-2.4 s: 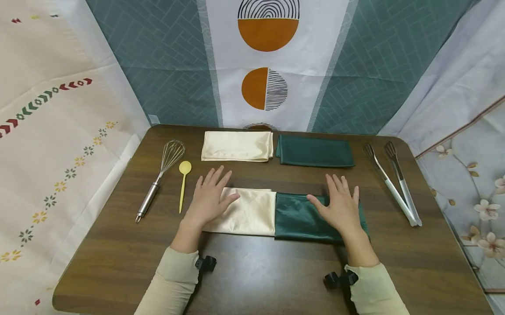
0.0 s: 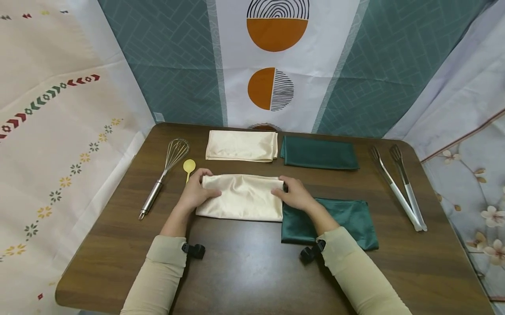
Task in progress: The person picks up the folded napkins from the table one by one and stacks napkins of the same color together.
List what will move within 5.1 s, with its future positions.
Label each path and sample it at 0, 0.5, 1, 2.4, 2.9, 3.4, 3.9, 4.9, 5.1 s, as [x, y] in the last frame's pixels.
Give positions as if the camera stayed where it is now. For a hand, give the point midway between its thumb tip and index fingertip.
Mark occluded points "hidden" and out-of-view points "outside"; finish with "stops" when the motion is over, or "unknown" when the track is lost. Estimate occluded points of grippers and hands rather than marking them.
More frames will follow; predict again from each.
folded cream satin napkin: [241, 197] [241, 197] [242, 190] [243, 183] [244, 171] [244, 160] [245, 148] [240, 140] [242, 142]
left hand: [214, 184] [207, 190] [204, 185] [213, 188] [211, 173] [211, 158] [212, 147] [211, 136] [211, 138]
right hand: [271, 186] [272, 193] [269, 194] [272, 187] [273, 172] [274, 160] [276, 150] [268, 141] [270, 142]

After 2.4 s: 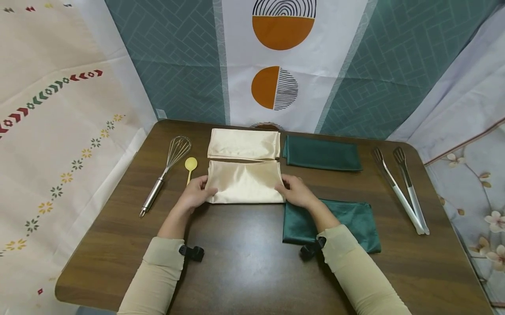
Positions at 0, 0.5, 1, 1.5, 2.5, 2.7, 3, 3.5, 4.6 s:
folded cream satin napkin: [245, 182] [246, 170] [247, 159] [248, 147] [243, 139] [244, 141] stops
left hand: [215, 186] [213, 171] [214, 157] [215, 146] [213, 134] [213, 136] [210, 139] [217, 137] [260, 179]
right hand: [274, 187] [275, 172] [277, 160] [279, 150] [271, 140] [273, 142] [276, 144] [287, 146] [318, 181]

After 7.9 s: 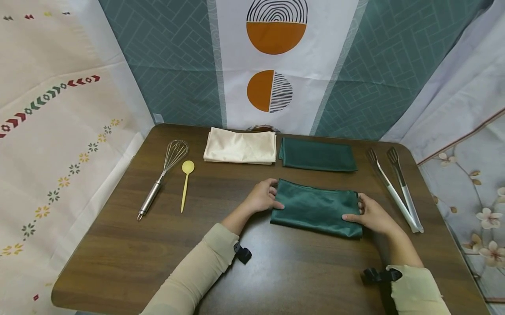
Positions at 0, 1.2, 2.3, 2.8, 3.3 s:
folded dark green satin napkin: [316, 208] [316, 201] [319, 156] [319, 150] [320, 150]
left hand: [279, 194] [282, 194] [285, 150] [288, 141] [289, 143]
right hand: [347, 210] [344, 205] [348, 154] [347, 147] [347, 146]

